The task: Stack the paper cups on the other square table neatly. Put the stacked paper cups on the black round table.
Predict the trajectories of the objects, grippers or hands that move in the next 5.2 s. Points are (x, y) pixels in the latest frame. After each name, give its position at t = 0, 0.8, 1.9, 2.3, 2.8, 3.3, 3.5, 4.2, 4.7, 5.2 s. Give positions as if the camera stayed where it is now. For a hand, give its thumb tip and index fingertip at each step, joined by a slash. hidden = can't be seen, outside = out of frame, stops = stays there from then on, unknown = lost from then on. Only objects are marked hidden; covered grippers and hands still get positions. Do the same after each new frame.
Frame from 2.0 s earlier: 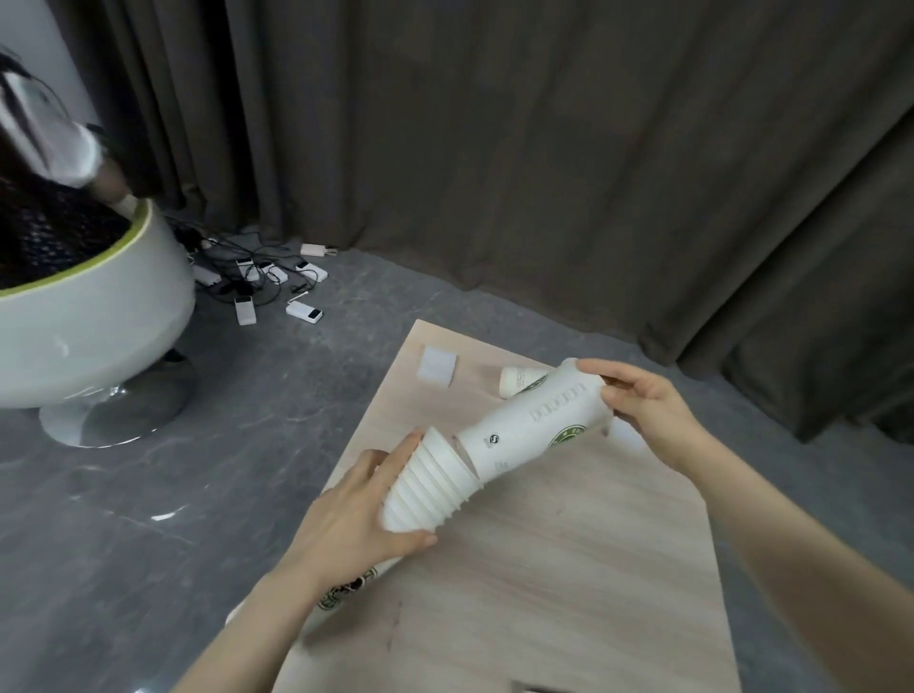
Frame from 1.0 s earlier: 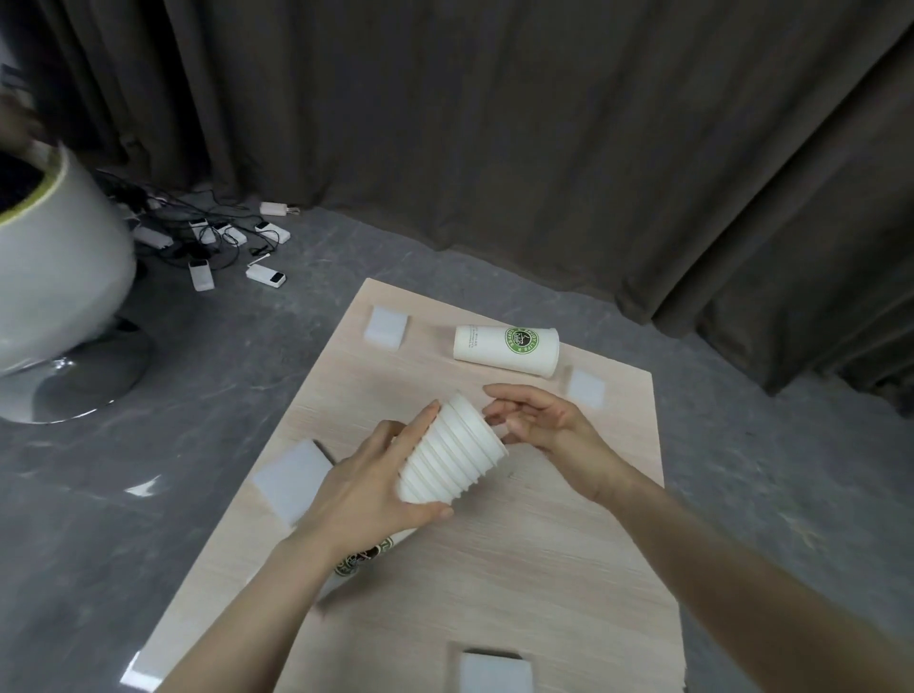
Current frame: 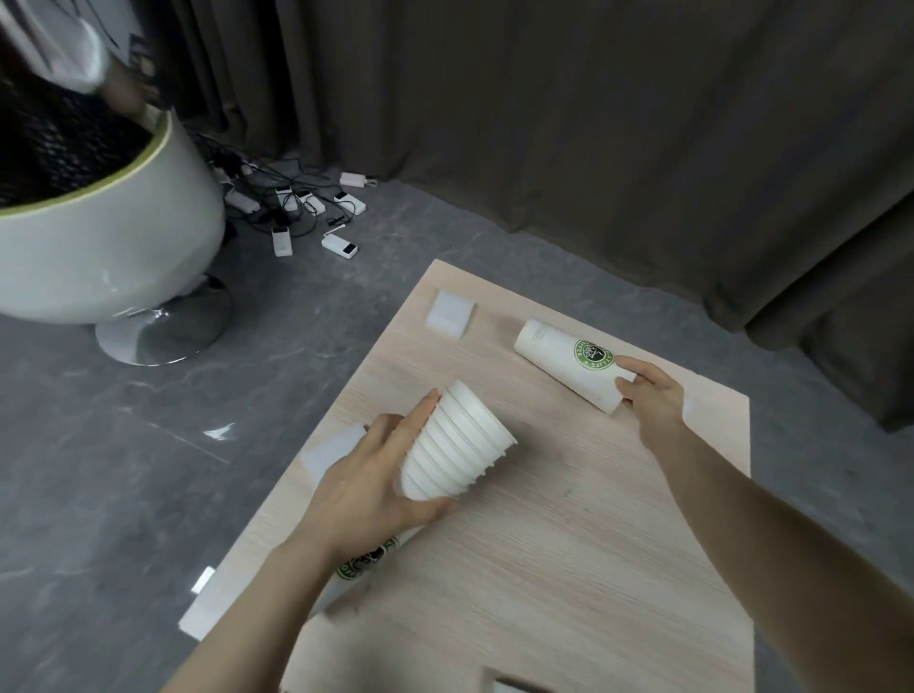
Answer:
stack of white paper cups: (414, 494) (421, 501) (487, 436) (476, 424) (177, 387) hidden hidden hidden hidden hidden
white paper cup with green logo: (577, 363) (602, 385) hidden hidden hidden hidden hidden hidden hidden hidden
left hand: (458, 506)/(435, 387) (472, 520)/(460, 387) (498, 426)/(475, 329) (481, 388)/(479, 296) (121, 308)/(38, 145) unknown
right hand: (614, 387)/(615, 364) (686, 381)/(681, 341) (506, 433)/(555, 373) (503, 404)/(579, 346) (204, 343)/(298, 162) unknown

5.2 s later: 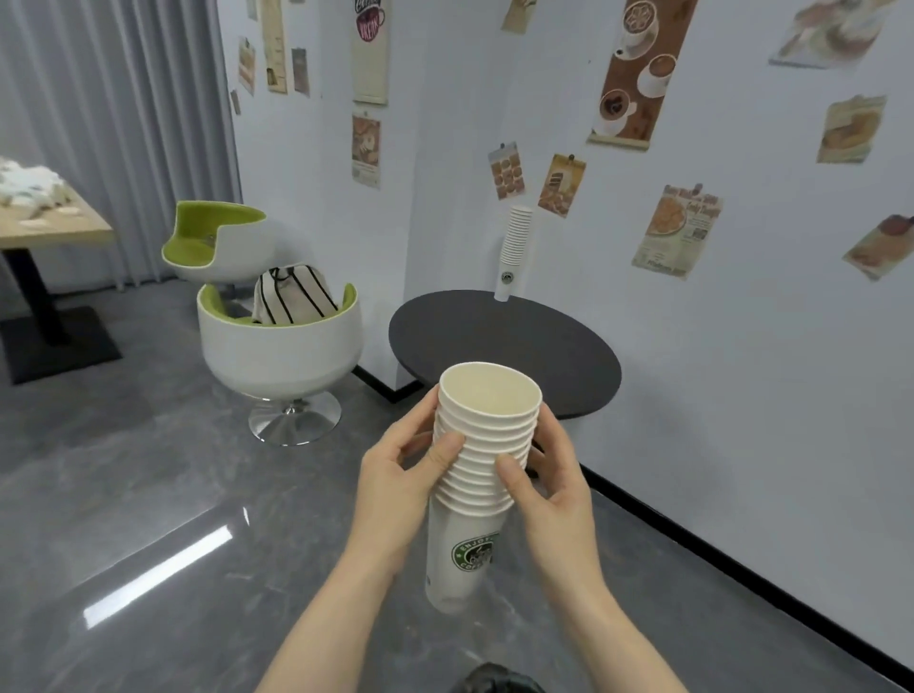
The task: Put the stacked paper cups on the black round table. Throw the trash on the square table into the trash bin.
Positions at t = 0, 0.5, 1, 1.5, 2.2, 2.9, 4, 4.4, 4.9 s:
stack of white paper cups: (476, 487) (440, 316) (478, 271) (504, 260) (530, 258) (532, 261) hidden hidden hidden
left hand: (466, 438)/(449, 385) (442, 286)/(435, 261) (480, 246)/(474, 230) (508, 241)/(508, 233) (533, 247)/(532, 239) (534, 251)/(534, 245) (563, 338)/(580, 349) (419, 510)/(453, 547) outside
right hand: (498, 456)/(528, 396) (455, 302)/(478, 275) (486, 255)/(504, 239) (511, 250)/(528, 241) (534, 255)/(551, 246) (535, 261)/(553, 251) (561, 350)/(577, 365) (399, 529)/(415, 594) outside

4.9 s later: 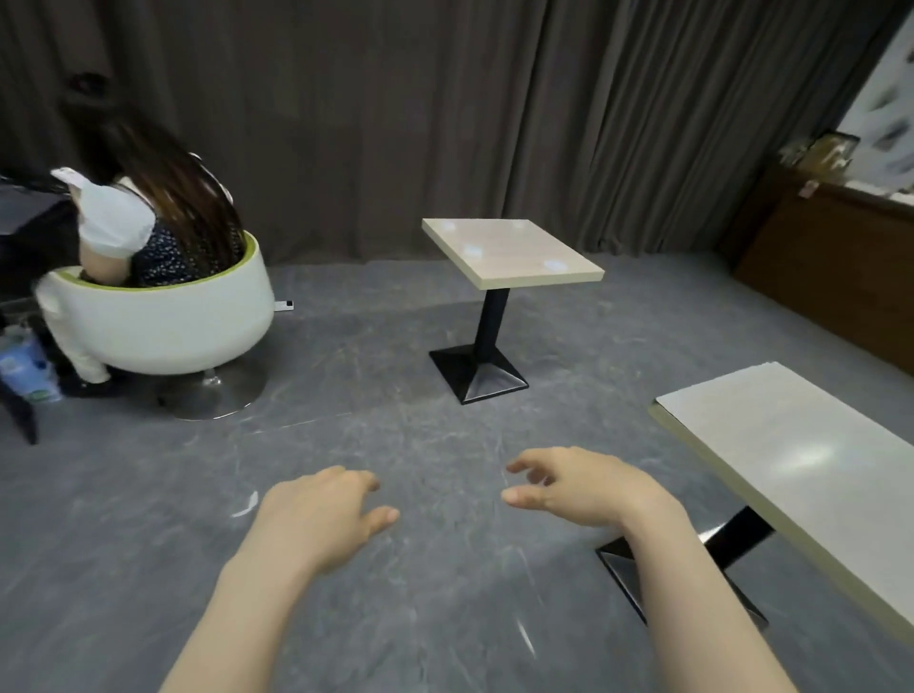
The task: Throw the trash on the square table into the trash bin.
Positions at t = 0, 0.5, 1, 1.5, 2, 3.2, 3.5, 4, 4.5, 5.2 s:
large white foam square: (473, 251) (473, 251) (473, 251) (473, 251) (473, 251) (418, 239) (394, 276) (367, 384) (262, 551) outside
white foam square: (556, 264) (556, 264) (556, 264) (556, 264) (556, 264) (450, 223) (411, 244) (354, 332) (208, 456) outside
left hand: (403, 496)/(387, 467) (463, 336)/(453, 332) (499, 266)/(489, 266) (498, 239)/(494, 228) (499, 253)/(485, 244) (437, 244)/(433, 230) (415, 274)/(406, 258) (386, 366)/(373, 352) (274, 508)/(253, 510) outside
right hand: (496, 488)/(502, 464) (534, 339)/(542, 338) (567, 268)/(570, 262) (540, 253)/(546, 241) (544, 265)/(543, 256) (452, 230)/(437, 221) (417, 253)/(395, 245) (367, 341)/(335, 343) (232, 461)/(178, 484) outside

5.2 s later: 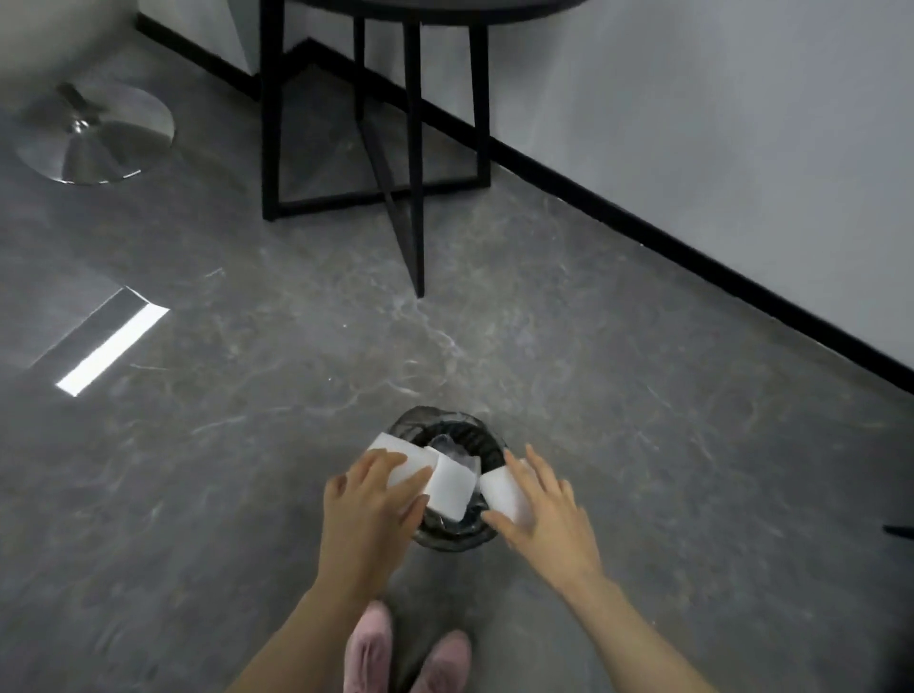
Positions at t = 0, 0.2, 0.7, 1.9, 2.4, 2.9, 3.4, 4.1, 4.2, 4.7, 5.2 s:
white foam square: (504, 493) (478, 475) (485, 465) hidden hidden hidden hidden hidden hidden hidden hidden
left hand: (420, 511)/(427, 484) (425, 497)/(427, 479) (439, 513)/(447, 478) unknown
right hand: (483, 506)/(506, 443) (461, 484)/(481, 440) (488, 496)/(502, 456) unknown

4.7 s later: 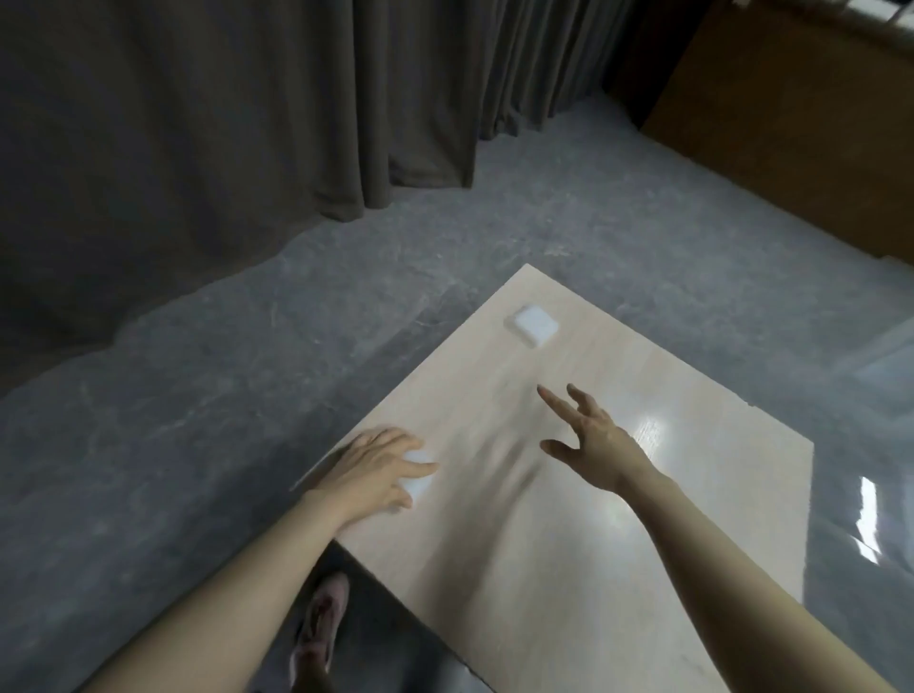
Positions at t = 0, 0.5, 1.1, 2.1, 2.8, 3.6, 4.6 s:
small white foam square: (414, 473) (431, 393) (446, 372) (577, 382) outside hidden hidden
small white foam square: (536, 324) (536, 324) (524, 314) (656, 454) outside hidden hidden
left hand: (416, 493)/(442, 455) (430, 410)/(456, 387) (449, 384)/(464, 373) (580, 407)/(599, 392) outside unknown
right hand: (542, 438)/(541, 381) (518, 348)/(522, 312) (524, 337)/(521, 303) (639, 478)/(658, 440) outside unknown

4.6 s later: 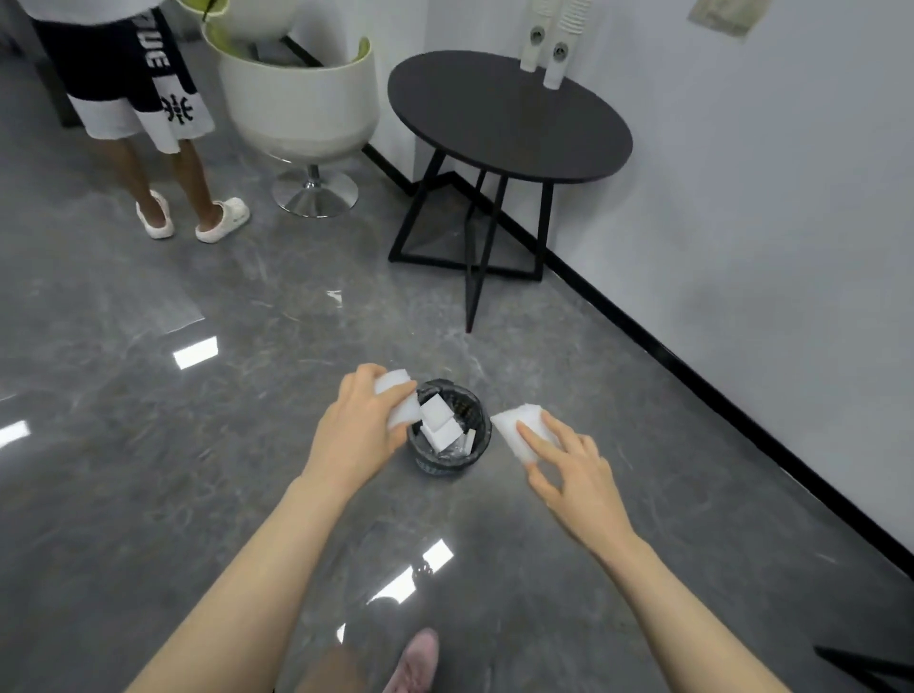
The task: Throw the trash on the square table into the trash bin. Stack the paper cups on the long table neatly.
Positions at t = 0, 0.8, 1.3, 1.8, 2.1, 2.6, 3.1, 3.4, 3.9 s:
small white foam square: (398, 397) (435, 376) (434, 415) (436, 432) (436, 432) (436, 432) (436, 432) hidden hidden
small white foam square: (523, 430) (472, 393) (458, 425) (461, 430) (461, 430) (461, 430) (461, 430) hidden hidden
left hand: (404, 422)/(410, 379) (440, 373)/(445, 359) (440, 427)/(442, 405) (436, 439)/(434, 427) (440, 413)/(442, 399) (427, 300)/(418, 297) (252, 174)/(234, 166) (29, 159)/(2, 154) outside
right hand: (528, 463)/(518, 422) (470, 396)/(470, 380) (459, 430)/(462, 417) (456, 444)/(457, 429) (466, 421)/(466, 405) (472, 316)/(470, 311) (361, 193)/(354, 181) (202, 160)/(202, 149) (68, 105)/(88, 103)

